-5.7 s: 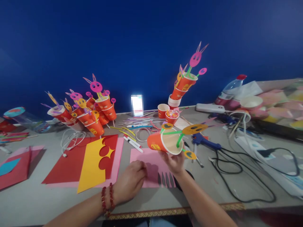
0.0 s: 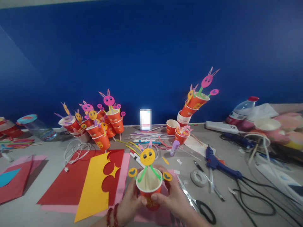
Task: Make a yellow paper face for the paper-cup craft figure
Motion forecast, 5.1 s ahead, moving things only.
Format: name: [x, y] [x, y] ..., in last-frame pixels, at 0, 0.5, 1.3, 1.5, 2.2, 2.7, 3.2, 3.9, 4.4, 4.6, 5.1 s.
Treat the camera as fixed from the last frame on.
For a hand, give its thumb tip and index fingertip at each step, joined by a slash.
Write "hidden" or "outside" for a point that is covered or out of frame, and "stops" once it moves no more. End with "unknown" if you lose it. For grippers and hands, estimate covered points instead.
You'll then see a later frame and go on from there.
red paper cup figure with yellow bunny face: [150, 187] [147, 192] [150, 191] [150, 190] [149, 191] [150, 192] [150, 191] [158, 178] [150, 157] [148, 159] [148, 165]
left hand: [146, 197]/[150, 173] [139, 164]/[139, 163] [147, 162]/[149, 161] [149, 165]/[149, 158] [148, 169]/[150, 165] [149, 165]/[149, 161] [149, 166]/[151, 162] [155, 197]/[164, 161] [146, 150]/[150, 153] [146, 156]/[146, 149] [145, 168]/[146, 155]
right hand: [152, 198]/[151, 170] [148, 206]/[146, 179] [155, 202]/[151, 172] [154, 203]/[151, 172] [155, 207]/[150, 178] [157, 207]/[151, 178] [155, 205]/[150, 176] [162, 186]/[159, 162] [163, 169]/[159, 171] [153, 181]/[151, 180] [151, 186]/[147, 188]

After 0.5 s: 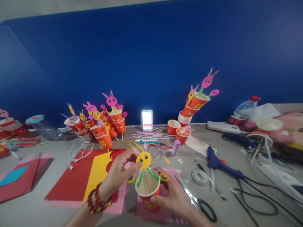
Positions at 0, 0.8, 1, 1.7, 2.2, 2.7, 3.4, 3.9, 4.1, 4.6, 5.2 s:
red paper cup figure with yellow bunny face: [148, 188] [151, 187] [151, 186] [151, 187] [152, 188] [152, 187] [159, 175] [151, 155] [149, 157] [149, 163] [142, 156]
left hand: [141, 162]/[141, 161] [148, 159]/[150, 159] [150, 163]/[150, 157] [150, 166]/[151, 162] [150, 163]/[150, 159] [150, 164]/[152, 160] [156, 192]/[164, 159] [147, 149]/[151, 152] [147, 154]/[147, 147] [147, 165]/[147, 153] [138, 159]/[140, 148]
right hand: [150, 201]/[147, 176] [156, 198]/[152, 170] [155, 198]/[152, 170] [156, 202]/[151, 175] [157, 201]/[152, 175] [156, 200]/[152, 173] [163, 183]/[160, 160] [163, 167]/[160, 169] [154, 178]/[152, 178] [152, 182]/[149, 185] [146, 182]/[149, 190]

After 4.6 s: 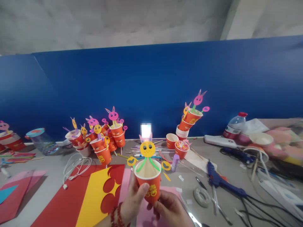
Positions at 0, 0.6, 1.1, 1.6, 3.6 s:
red paper cup figure with yellow bunny face: [149, 178] [142, 172] [139, 167] [144, 172] [154, 177]
left hand: [147, 181]/[147, 168] [139, 175]/[139, 162] [136, 170]/[140, 162] [141, 173]/[142, 165] [155, 183]/[154, 163]
right hand: [152, 201]/[149, 204] [146, 201]/[150, 211] [149, 196]/[151, 207] [149, 196]/[150, 206] [167, 201]/[165, 185]

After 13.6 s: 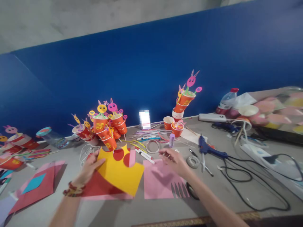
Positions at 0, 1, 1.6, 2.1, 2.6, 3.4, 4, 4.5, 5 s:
yellow paper sheet with circular cutouts: [120, 172] [142, 181] [146, 178] [149, 176] [149, 176] [149, 176] [149, 176] [138, 180] [137, 183]
roll of clear tape: [193, 161] [193, 161] [193, 161] [193, 161] [193, 161] [193, 161] [191, 158] [157, 175] [157, 175]
left hand: [108, 159]/[108, 153] [126, 180]/[121, 170] [145, 183]/[146, 171] [153, 186]/[154, 169] [149, 182]/[151, 170] [152, 189]/[157, 176] [151, 194]/[156, 182] [151, 194]/[153, 187] [151, 196]/[154, 185]
right hand: [161, 155]/[159, 155] [163, 175]/[159, 169] [163, 175]/[158, 169] [163, 175]/[159, 169] [166, 177]/[160, 168] [164, 179]/[160, 173] [191, 163]/[189, 154] [163, 182]/[155, 166] [161, 181]/[155, 168]

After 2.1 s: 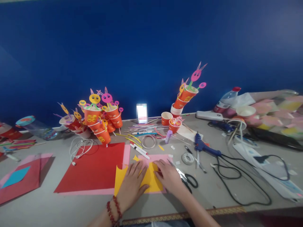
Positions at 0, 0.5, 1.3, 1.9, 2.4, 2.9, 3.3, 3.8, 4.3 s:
yellow paper sheet with circular cutouts: [146, 179] [146, 179] [146, 179] [146, 179] [132, 178] stops
roll of clear tape: [188, 158] [188, 158] [188, 158] [187, 156] [152, 171] stops
left hand: [147, 182]/[148, 166] [143, 178]/[146, 166] [146, 185]/[151, 172] [145, 190]/[150, 179] [145, 191]/[147, 184] stops
right hand: [158, 171]/[154, 165] [160, 173]/[155, 164] [159, 175]/[154, 170] [186, 160]/[185, 152] [157, 178]/[151, 163] [155, 178]/[151, 164] stops

